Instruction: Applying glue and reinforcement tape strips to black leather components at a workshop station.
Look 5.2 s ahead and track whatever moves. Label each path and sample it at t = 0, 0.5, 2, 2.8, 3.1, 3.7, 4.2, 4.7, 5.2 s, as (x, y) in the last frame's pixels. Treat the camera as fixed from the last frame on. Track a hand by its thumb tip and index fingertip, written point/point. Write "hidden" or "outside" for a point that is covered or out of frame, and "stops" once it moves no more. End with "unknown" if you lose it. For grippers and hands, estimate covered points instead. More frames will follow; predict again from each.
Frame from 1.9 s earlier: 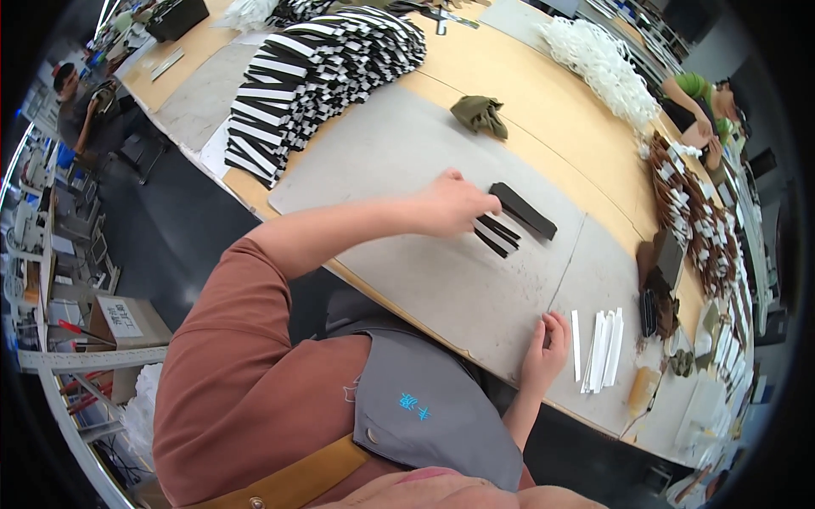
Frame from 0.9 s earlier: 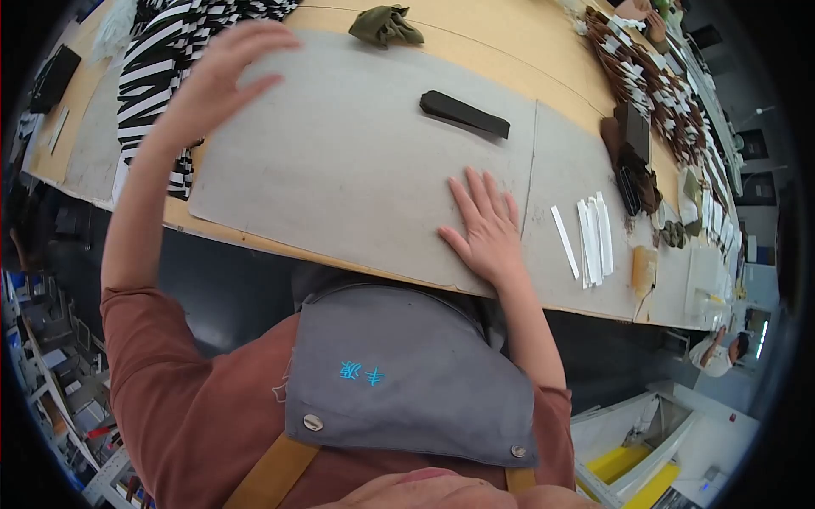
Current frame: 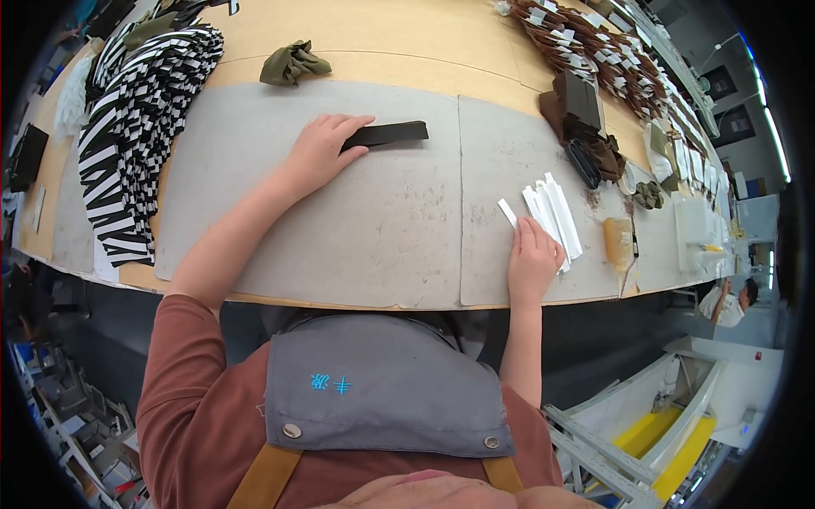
black leather strip: hidden hidden (373, 135) (369, 129) (363, 196) (378, 257) (384, 265) (377, 262) (368, 264)
black leather strip: hidden hidden hidden hidden hidden hidden (379, 134) (372, 137) (367, 236)
left hand: (360, 150)/(370, 118) (358, 138)/(358, 104) (325, 155)/(326, 166) (413, 277)/(436, 230) (374, 301)/(396, 285) (345, 296)/(356, 257) (359, 299)/(366, 265) (352, 300)/(359, 264) (346, 288)/(347, 244)
right hand: (515, 233)/(522, 219) (495, 226)/(498, 224) (416, 145)/(407, 133) (405, 140)/(405, 136) (409, 207)/(398, 195) (409, 215)/(409, 192) (419, 144)/(411, 133) (412, 159)/(402, 147) (408, 245)/(398, 235)

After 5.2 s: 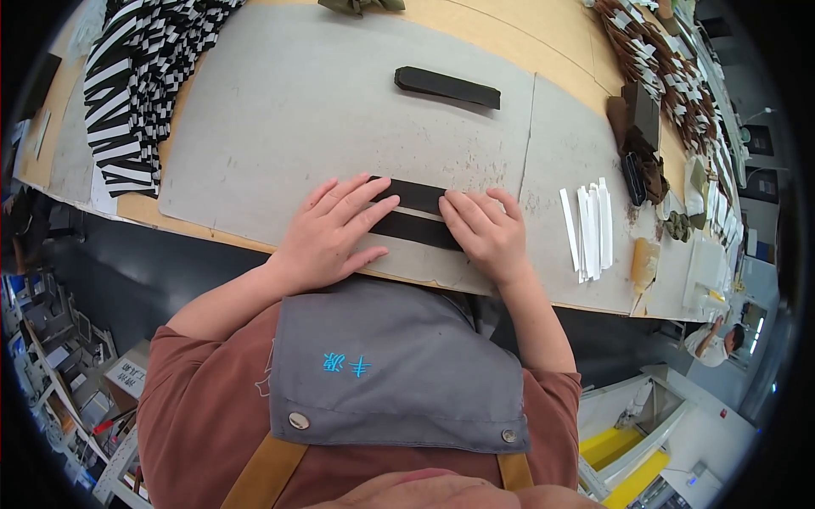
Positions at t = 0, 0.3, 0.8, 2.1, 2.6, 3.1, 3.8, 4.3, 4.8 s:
black leather strip: hidden hidden (441, 85) (424, 162) hidden hidden (425, 165) stops
black leather strip: hidden hidden hidden (436, 86) (454, 66) (462, 67) (426, 134) stops
left hand: (380, 248)/(392, 201) (374, 245)/(389, 196) (387, 248)/(396, 204) (372, 223)/(384, 170) unknown
right hand: (456, 215)/(449, 203) (467, 135)/(475, 110) (475, 103)/(476, 95) (460, 111)/(473, 76) (468, 92)/(484, 73) (483, 100)/(485, 95) (462, 157)/(452, 141) (442, 170)/(451, 122) (434, 199)/(455, 140)

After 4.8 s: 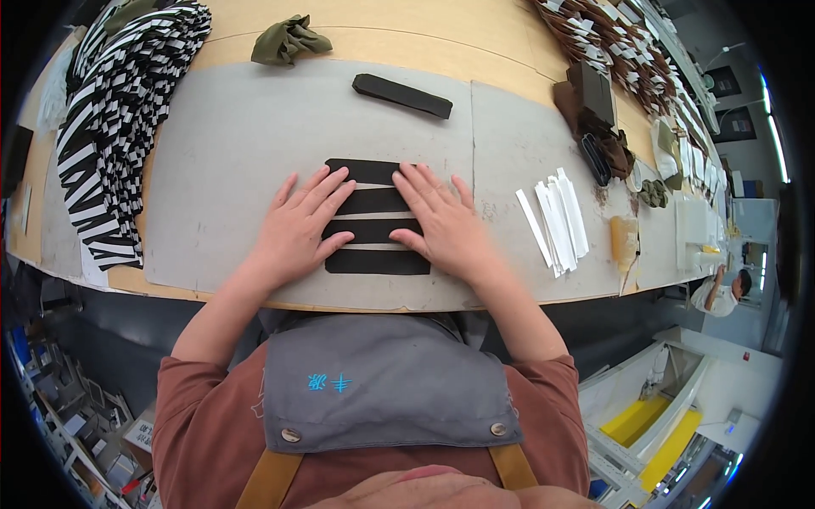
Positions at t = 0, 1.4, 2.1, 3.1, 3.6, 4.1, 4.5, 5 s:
black leather strip: (376, 200) (394, 192) (377, 200) stops
black leather strip: (372, 172) (391, 166) (378, 171) stops
glue squeeze bottle: hidden (626, 233) (606, 288) (513, 317) (505, 322) (496, 327) (494, 329) (476, 325)
left hand: (346, 235)/(350, 182) (380, 214)/(387, 163) (285, 231)/(292, 222) (335, 316)/(341, 271) (334, 315)/(337, 273) (336, 314)/(338, 273) (331, 308)/(329, 272) (330, 307)/(329, 274)
right hand: (394, 231)/(403, 170) (609, 221)/(636, 224) (615, 296)/(602, 253) (500, 340)/(514, 272) (489, 336)/(510, 277) (473, 346)/(503, 278) (463, 343)/(498, 285) (448, 342)/(484, 282)

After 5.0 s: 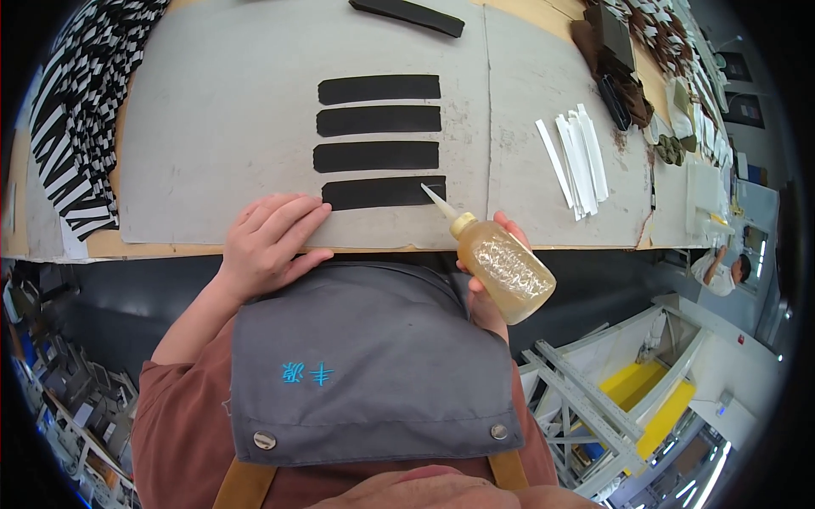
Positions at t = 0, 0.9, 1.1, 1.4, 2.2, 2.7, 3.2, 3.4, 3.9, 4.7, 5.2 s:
glue squeeze bottle: (504, 270) (441, 270) (435, 276) (488, 282) (518, 276) (467, 263) (456, 280) (502, 279) (512, 267) (541, 236) (520, 235)
left hand: (328, 248)/(327, 207) (331, 246)/(330, 209) (329, 244)/(330, 209) (323, 242)/(329, 210) (319, 241)/(326, 208) (324, 241)/(329, 213) (323, 240)/(329, 211) (320, 238)/(328, 212) (319, 238)/(327, 211) (305, 205)/(316, 170) (305, 199)/(318, 174)
right hand: (470, 289)/(507, 220) (422, 245)/(410, 215) (405, 271)/(418, 214) (467, 256)/(473, 218) (474, 293)/(516, 225) (423, 290)/(459, 208) (429, 284)/(437, 220) (442, 297)/(492, 224) (470, 303)/(515, 207) (523, 245)/(540, 195) (488, 245)/(522, 187)

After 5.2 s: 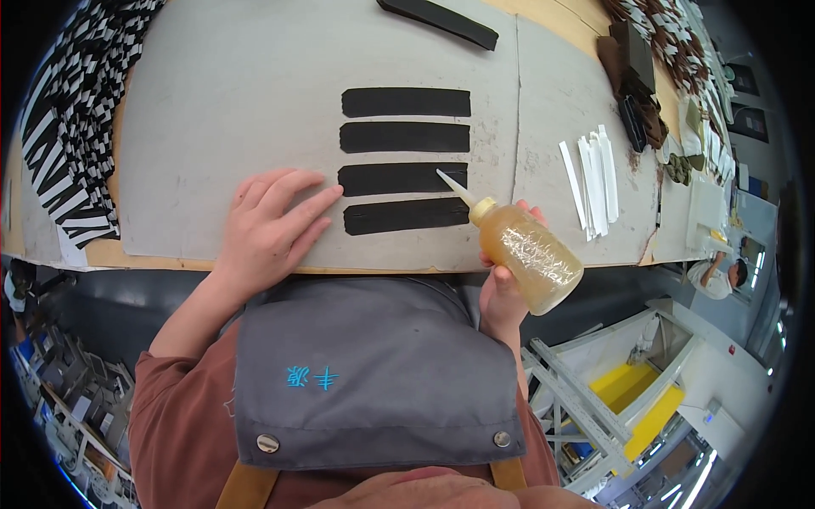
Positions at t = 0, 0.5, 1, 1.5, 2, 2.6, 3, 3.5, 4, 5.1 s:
glue squeeze bottle: (528, 257) (467, 250) (461, 270) (541, 267) (516, 261) (446, 264) (513, 270) (535, 250) (553, 225) (459, 211)
left hand: (318, 217)/(332, 192) (318, 218)/(335, 191) (317, 219)/(335, 194) (312, 216)/(330, 195) (315, 216)/(330, 195) (316, 220)/(336, 196) (315, 217)/(333, 197) (316, 212)/(331, 187) (314, 183)/(335, 151) (319, 185)/(338, 157)
right hand: (500, 271)/(531, 206) (412, 281)/(462, 189) (440, 258)/(454, 199) (503, 283)/(543, 218) (474, 281)/(514, 208) (392, 292)/(426, 198) (455, 290)/(514, 214) (531, 278)/(525, 198) (547, 232)/(551, 187) (398, 240)/(452, 151)

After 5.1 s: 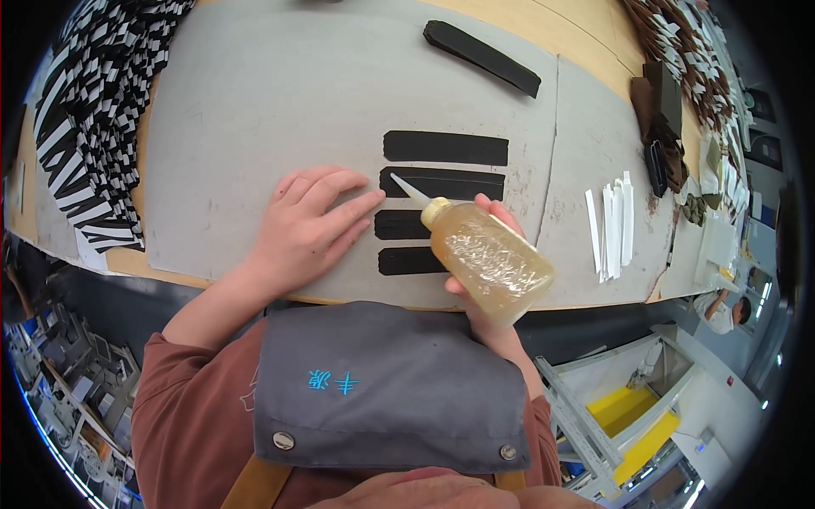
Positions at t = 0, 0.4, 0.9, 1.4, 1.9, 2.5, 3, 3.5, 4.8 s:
glue squeeze bottle: (489, 261) (502, 282) (565, 281) (528, 268) (501, 257) (582, 241) (566, 235) (506, 228) (554, 242)
right hand: (430, 285)/(487, 199) (439, 296)/(505, 219) (536, 292)/(571, 236) (486, 289)/(528, 214) (454, 288)/(497, 193) (576, 246)/(581, 207) (540, 240)/(568, 195) (455, 246)/(504, 171) (525, 252)/(557, 196)

